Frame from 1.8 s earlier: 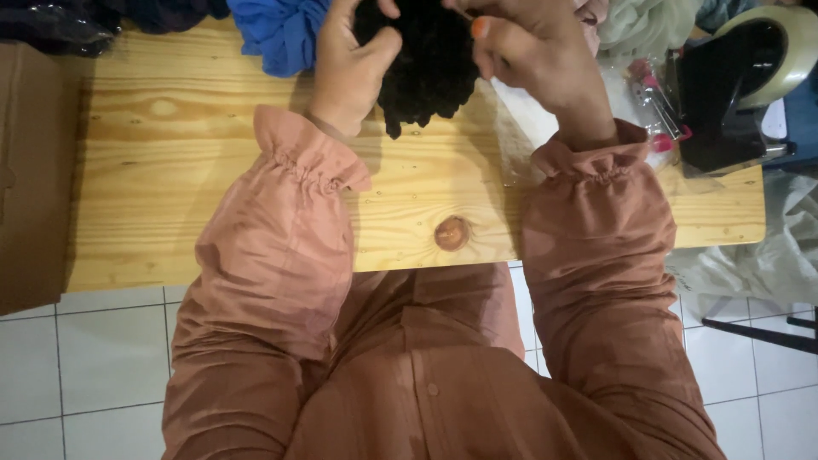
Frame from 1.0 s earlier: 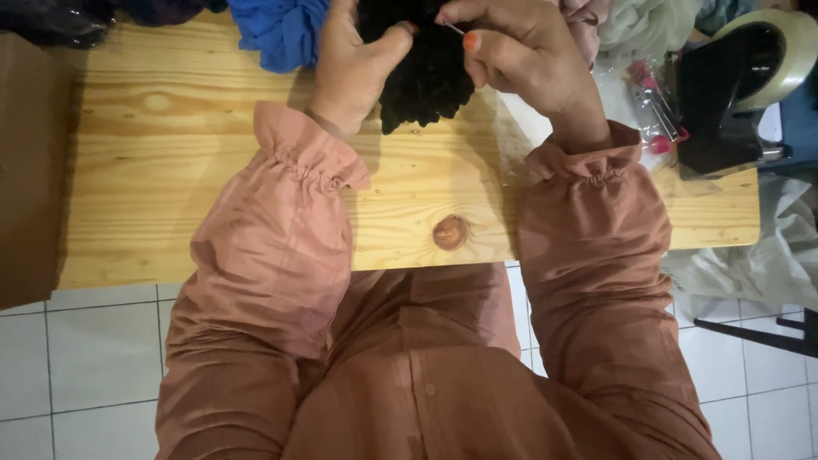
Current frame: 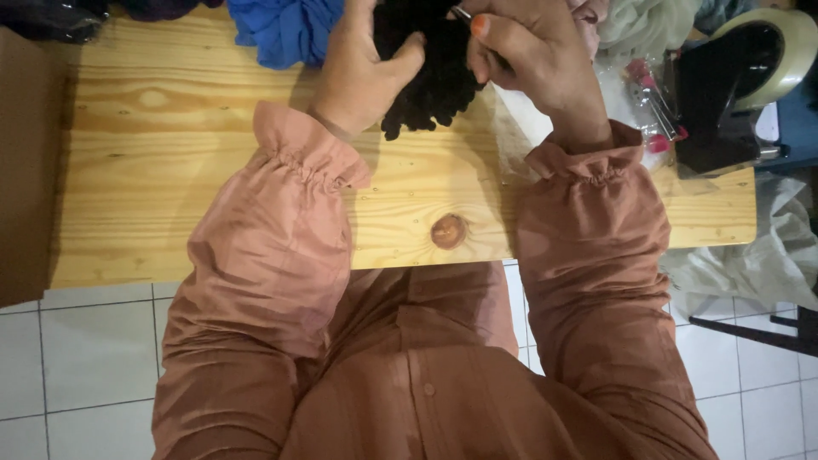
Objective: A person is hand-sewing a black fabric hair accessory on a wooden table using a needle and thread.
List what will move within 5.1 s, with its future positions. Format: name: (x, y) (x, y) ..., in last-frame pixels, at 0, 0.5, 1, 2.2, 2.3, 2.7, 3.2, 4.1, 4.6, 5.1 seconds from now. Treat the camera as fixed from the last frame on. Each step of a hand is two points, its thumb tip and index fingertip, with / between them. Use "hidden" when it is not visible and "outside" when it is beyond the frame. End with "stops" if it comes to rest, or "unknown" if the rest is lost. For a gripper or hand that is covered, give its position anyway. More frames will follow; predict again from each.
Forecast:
thin metal needle tool: (464, 14) (469, 12) (473, 21) (471, 20) (476, 15) (474, 12) (463, 27) (488, 2) (474, 7) (464, 19)
left hand: (419, 32)/outside (418, 25)/outside (416, 22)/outside (419, 33)/(400, 34) (418, 30)/(401, 21) (415, 46)/(419, 25) (430, 37)/(405, 45) (414, 41)/(397, 16) (413, 35)/(416, 17) (407, 33)/(422, 0)
right hand: (474, 14)/(469, 63) (478, 16)/(483, 71) (483, 18)/(466, 27) (481, 20)/(450, 14) (483, 20)/(453, 11) (489, 17)/(455, 2) (470, 29)/(450, 23) (494, 10)/(507, 61) (480, 15)/(496, 56) (471, 24)/(482, 71)

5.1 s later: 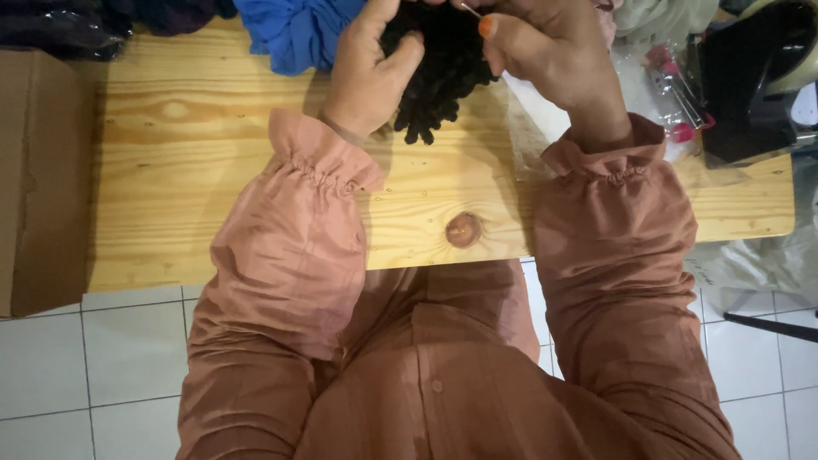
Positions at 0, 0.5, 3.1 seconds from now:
left hand: (417, 31)/outside (423, 10)/(420, 4) unknown
right hand: (481, 17)/(494, 64) (491, 22)/(471, 12) (493, 18)/(509, 40)

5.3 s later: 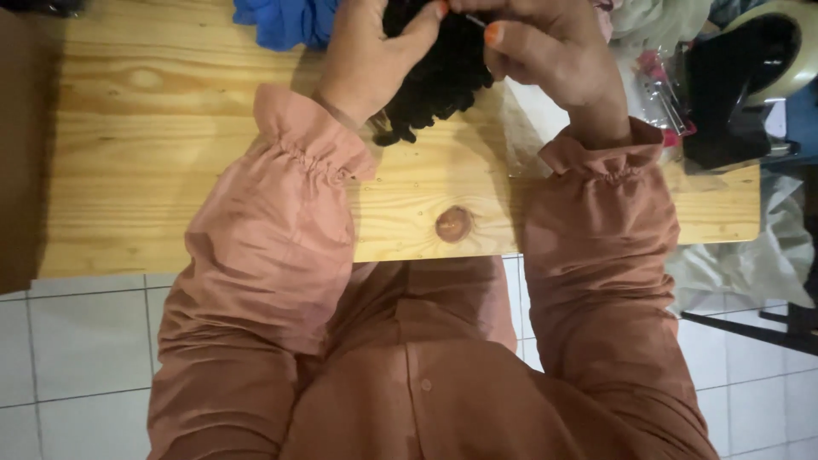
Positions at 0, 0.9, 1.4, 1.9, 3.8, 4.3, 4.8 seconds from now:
black ruffled fabric hair accessory: (446, 56) (447, 53) (446, 56) (449, 57) (446, 59) (444, 60) (426, 62)
thin metal needle tool: (476, 20) (480, 8) (476, 17) hidden hidden hidden (447, 61)
left hand: (440, 8)/(429, 5) (421, 10)/outside (423, 12)/(424, 0) (429, 15)/(425, 2) (434, 13)/(427, 11) (431, 9)/(421, 22) outside/(396, 21)
right hand: (489, 26)/(487, 49) (491, 15)/(508, 64) (487, 19)/(502, 72) (505, 20)/(503, 47) (494, 17)/(495, 52) (486, 14)/(490, 58) (458, 67)/(439, 30)

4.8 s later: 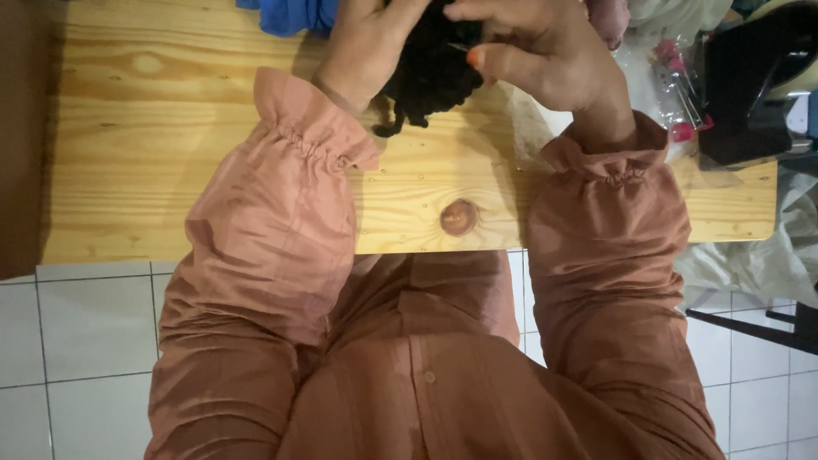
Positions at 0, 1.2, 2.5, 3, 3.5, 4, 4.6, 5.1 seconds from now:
black ruffled fabric hair accessory: (437, 49) (445, 40) (462, 15) (457, 20) (464, 26) (461, 31) (458, 29) (458, 36)
thin metal needle tool: (459, 47) (490, 1) outside outside outside outside outside outside
left hand: outside/(407, 5) outside outside outside outside (444, 1)/outside (427, 1)/outside (423, 4)/outside
right hand: (470, 54)/(452, 15) outside outside outside outside outside outside/(513, 49) outside/(512, 47)

